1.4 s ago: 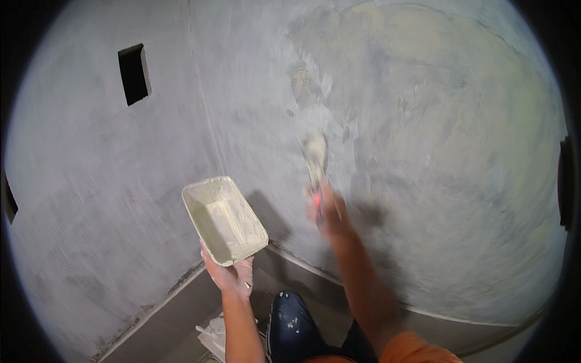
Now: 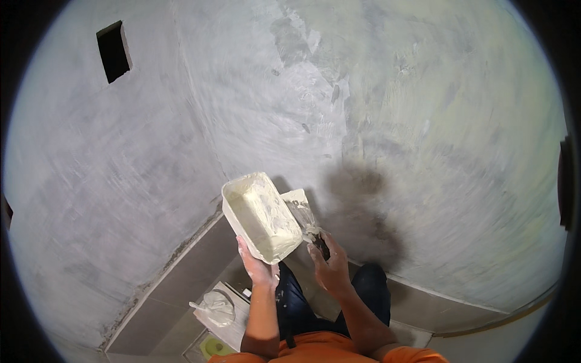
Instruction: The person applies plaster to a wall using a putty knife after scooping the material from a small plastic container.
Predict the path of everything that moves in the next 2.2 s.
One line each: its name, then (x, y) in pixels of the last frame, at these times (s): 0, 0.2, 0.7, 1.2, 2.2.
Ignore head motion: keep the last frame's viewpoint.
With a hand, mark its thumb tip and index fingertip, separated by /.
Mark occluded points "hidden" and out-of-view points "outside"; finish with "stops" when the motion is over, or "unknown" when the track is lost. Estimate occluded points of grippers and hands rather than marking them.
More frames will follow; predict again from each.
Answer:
small white plastic plaster container: (261, 218) (264, 217) (268, 225) (264, 224) (255, 232)
putty knife with dark handle: (305, 221) (304, 226) (306, 232) (304, 235) (330, 268)
left hand: (237, 237)/(250, 221) (242, 238)/(253, 223) (249, 243)/(258, 230) (240, 244)/(250, 230) (229, 244)/(241, 230)
right hand: (312, 247)/(316, 234) (311, 250)/(315, 235) (311, 246)/(314, 227) (312, 250)/(314, 233) (339, 283)/(340, 267)

